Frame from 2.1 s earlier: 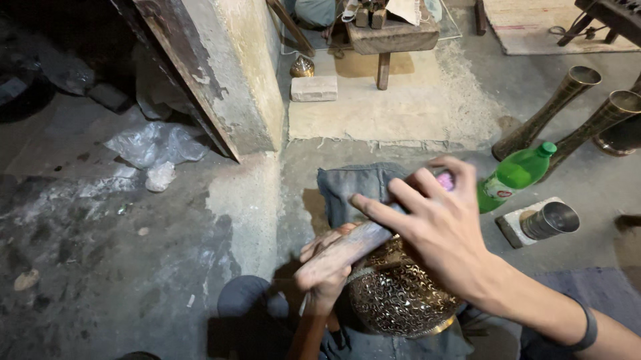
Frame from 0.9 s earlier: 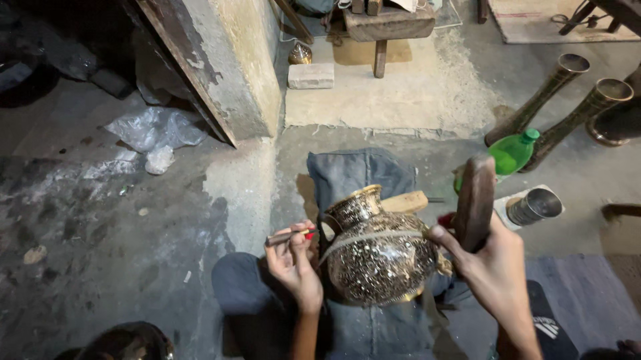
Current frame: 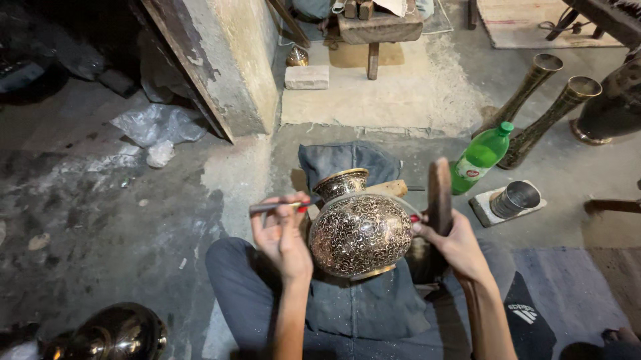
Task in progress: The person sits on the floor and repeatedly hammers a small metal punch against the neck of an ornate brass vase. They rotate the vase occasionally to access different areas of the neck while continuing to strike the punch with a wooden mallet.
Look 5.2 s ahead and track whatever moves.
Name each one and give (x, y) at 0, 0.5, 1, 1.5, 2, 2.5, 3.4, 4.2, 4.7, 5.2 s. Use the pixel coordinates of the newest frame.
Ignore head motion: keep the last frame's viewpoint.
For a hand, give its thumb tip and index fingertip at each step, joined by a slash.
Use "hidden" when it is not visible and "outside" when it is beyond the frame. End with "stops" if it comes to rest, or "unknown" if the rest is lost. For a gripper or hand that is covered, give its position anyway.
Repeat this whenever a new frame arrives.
wooden mallet stick: (439, 198) (417, 216) (468, 211) (437, 225) (449, 276) (431, 283) (400, 252) (418, 245) (488, 231) (457, 192)
small metal punch: (276, 206) (296, 211) (292, 196) (316, 204) (325, 222) (305, 238) (283, 212) (272, 220) (357, 171) (375, 164)
knotted rope loop: (366, 195) (357, 196) (369, 188) (368, 203) (367, 224) (353, 257) (348, 239) (351, 229) (376, 217) (376, 217)
left hand: (286, 206)/(280, 200) (298, 204)/(298, 203) (299, 196)/(296, 191) (319, 221)/(326, 208) (323, 237)/(326, 218) (313, 247)/(318, 237) (291, 218)/(289, 209) (282, 226)/(277, 218) (363, 186)/(365, 163) (374, 177)/(375, 156)
right hand: (417, 228)/(422, 221) (410, 235)/(405, 210) (428, 223)/(440, 218) (421, 227)/(423, 221) (435, 255)/(429, 253) (417, 265)/(414, 261) (396, 260)/(399, 232) (408, 248)/(412, 226) (462, 223)/(477, 223) (429, 200)/(446, 183)

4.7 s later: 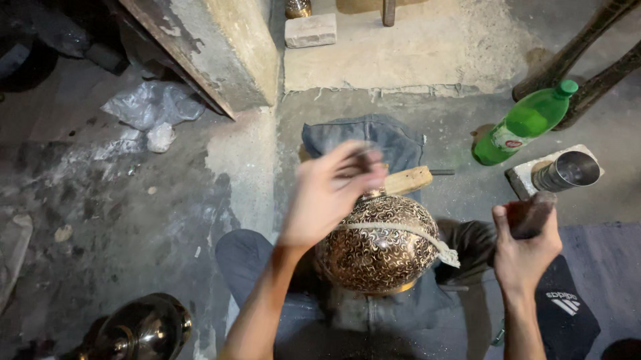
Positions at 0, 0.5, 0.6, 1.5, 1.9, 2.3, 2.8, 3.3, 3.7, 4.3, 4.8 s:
wooden mallet stick: (529, 217) (493, 172) (466, 154) (448, 118) (429, 129) (432, 118) (414, 116) (405, 126) (405, 119) (408, 103) (383, 132)
small metal punch: (369, 162) (392, 148) (391, 147) (393, 147) (392, 150) (390, 151) (386, 153) (381, 155) (377, 155) (368, 161) (365, 166)
left hand: (377, 180)/(379, 152) (391, 164)/(391, 139) (390, 163)/(392, 136) (389, 165)/(390, 139) (387, 165)/(391, 136) (387, 167)/(387, 145) (382, 165)/(383, 140) (376, 164)/(379, 142) (373, 168)/(373, 147) (369, 170)/(371, 159) (362, 174)/(368, 167)
right hand: (497, 207)/(516, 207) (458, 182)/(479, 160) (456, 171)/(477, 147) (446, 152)/(447, 102) (443, 151)/(443, 104) (441, 150)/(434, 102) (432, 148)/(421, 95) (434, 144)/(419, 103) (430, 139)/(413, 101) (422, 137)/(395, 96) (428, 148)/(394, 107)

